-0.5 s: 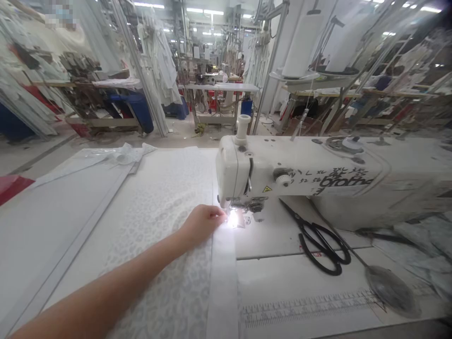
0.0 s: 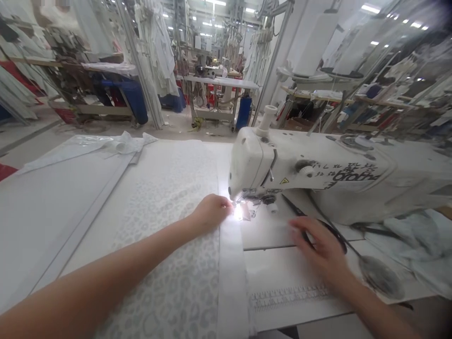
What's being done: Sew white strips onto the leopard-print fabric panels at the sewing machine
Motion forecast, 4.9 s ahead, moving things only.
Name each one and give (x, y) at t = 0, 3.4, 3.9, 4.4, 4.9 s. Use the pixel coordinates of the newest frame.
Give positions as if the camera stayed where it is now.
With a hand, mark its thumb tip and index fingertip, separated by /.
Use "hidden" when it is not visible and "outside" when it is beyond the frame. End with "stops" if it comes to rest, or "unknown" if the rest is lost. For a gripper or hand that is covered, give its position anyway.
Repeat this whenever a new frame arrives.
leopard-print fabric panel: (180, 254) (174, 250) (156, 237) (158, 238) (173, 232)
white fabric strip: (231, 259) (233, 255) (225, 254) (227, 255) (233, 250)
left hand: (232, 210)/(229, 219) (228, 202)/(225, 207) (228, 249)/(233, 220) (229, 241)/(231, 220) (227, 221)/(233, 212)
right hand: (294, 230)/(290, 223) (251, 192)/(249, 203) (242, 241)/(237, 249) (265, 202)/(262, 201) (239, 266)/(235, 233)

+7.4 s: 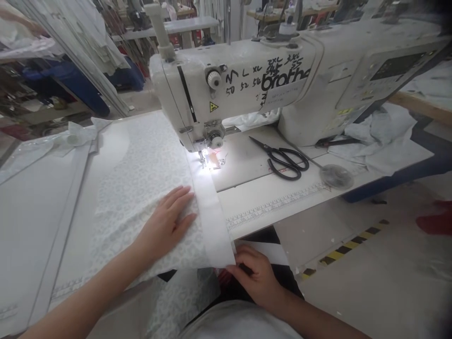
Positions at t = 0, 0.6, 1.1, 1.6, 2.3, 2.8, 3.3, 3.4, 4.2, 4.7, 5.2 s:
leopard-print fabric panel: (145, 198) (140, 216) (139, 213) (145, 225) (145, 230) (135, 235) (137, 216) (139, 207) (137, 173) (135, 161) (128, 153)
white fabric strip: (207, 195) (203, 199) (208, 200) (213, 213) (213, 218) (211, 219) (204, 201) (203, 197) (194, 167) (181, 147) (177, 139)
left hand: (194, 215)/(195, 196) (205, 215)/(210, 195) (210, 241)/(214, 215) (227, 319)/(238, 305) (233, 334)/(248, 326) (203, 255)/(213, 245) (201, 224)/(204, 201) (199, 215)/(201, 193) (193, 202)/(201, 193) (192, 184)/(200, 179) (191, 176)/(198, 170)

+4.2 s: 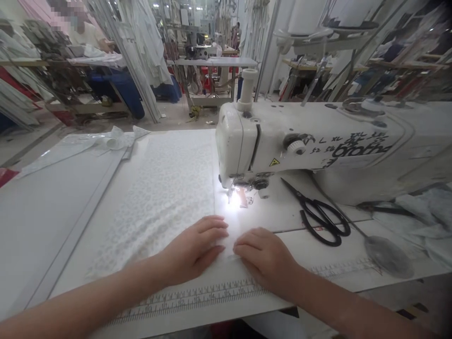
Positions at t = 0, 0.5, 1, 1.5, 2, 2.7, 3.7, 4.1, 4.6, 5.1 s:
leopard-print fabric panel: (169, 198) (169, 182) (165, 172) (163, 175) (162, 175) (156, 255) (148, 279) (159, 280) (161, 284) (160, 271)
white fabric strip: (227, 202) (217, 177) (214, 167) (213, 168) (213, 168) (172, 182) (124, 222) (132, 219) (123, 218) (125, 209)
left hand: (219, 246)/(230, 236) (221, 220)/(229, 216) (220, 210)/(228, 204) (219, 211)/(228, 204) (219, 211)/(228, 204) (150, 256)/(122, 269) (232, 237)/(232, 206) (224, 227)/(233, 213) (224, 234)/(232, 213) (219, 218)/(230, 201)
right hand: (242, 251)/(234, 257) (238, 221)/(231, 219) (237, 219)/(230, 210) (237, 222)/(229, 208) (238, 222)/(230, 208) (252, 220)/(244, 207) (243, 230)/(237, 218) (245, 229)/(238, 218) (244, 233)/(235, 215) (244, 222)/(237, 203)

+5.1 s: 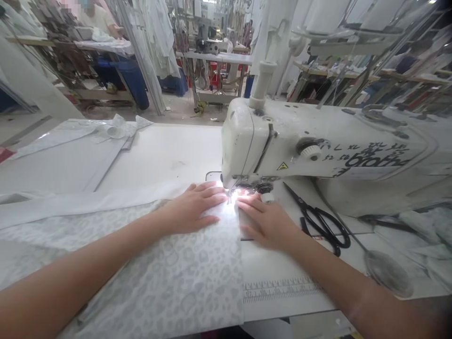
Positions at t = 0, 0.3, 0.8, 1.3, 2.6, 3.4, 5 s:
leopard-print fabric panel: (152, 268) (152, 268) (154, 266) outside outside (38, 338) hidden
white fabric strip: (120, 202) (109, 200) (88, 207) (59, 286) outside (68, 279) hidden
black-handled scissors: (318, 218) (318, 218) (312, 217) outside outside (294, 240) (322, 216)
left hand: (217, 219)/(229, 202) (217, 220)/(229, 202) (218, 184)/(220, 179) (218, 314)/(214, 313) outside (196, 247)/(201, 239) unknown
right hand: (242, 224)/(236, 204) (285, 211)/(279, 202) (320, 231)/(319, 223) outside outside (301, 268)/(314, 256) unknown

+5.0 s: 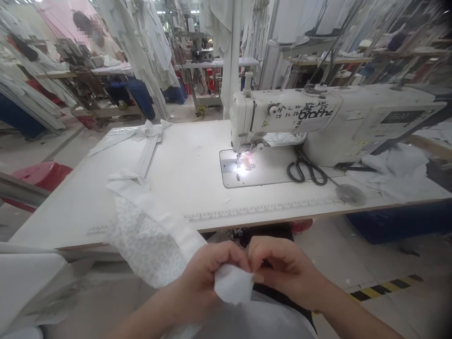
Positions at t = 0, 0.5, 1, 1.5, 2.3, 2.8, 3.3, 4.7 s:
leopard-print fabric panel: (159, 247) (162, 257) (170, 270) outside hidden hidden hidden hidden
white fabric strip: (173, 222) (166, 228) (168, 251) hidden hidden hidden hidden hidden
leopard-print fabric panel: hidden hidden hidden (224, 286) (196, 286) (170, 236) (197, 224) (191, 213)
white fabric strip: (276, 249) (276, 249) (276, 249) (276, 249) (276, 249) (276, 249) (276, 249) (239, 225)
left hand: (246, 287)/(247, 279) (221, 238)/(225, 229) (228, 265)/(234, 274) outside unknown
right hand: (251, 278)/(255, 276) (236, 246)/(233, 257) (243, 263)/(236, 255) (274, 285)/(275, 297) (241, 267)/(249, 274) (210, 272)/(214, 277) (239, 266)/(235, 270) (247, 251)/(243, 245)

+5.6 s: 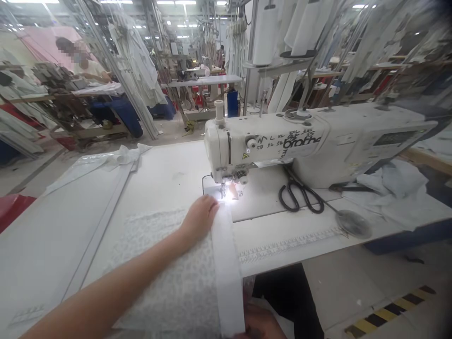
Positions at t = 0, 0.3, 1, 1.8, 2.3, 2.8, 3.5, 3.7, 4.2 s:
leopard-print fabric panel: (169, 273) (172, 269) (171, 266) (176, 252) (176, 248) (173, 250) (179, 255) (181, 254) (181, 258)
white fabric strip: (227, 268) (227, 266) (228, 265) (232, 258) (231, 255) (231, 255) (225, 248) (225, 247) (227, 253)
left hand: (217, 202)/(216, 208) (217, 202)/(217, 207) (217, 207)/(221, 211) (225, 212)/(228, 198) (224, 212)/(229, 203) (223, 210)/(224, 198) (215, 223)/(213, 206) (215, 220)/(212, 204) (218, 233)/(217, 212)

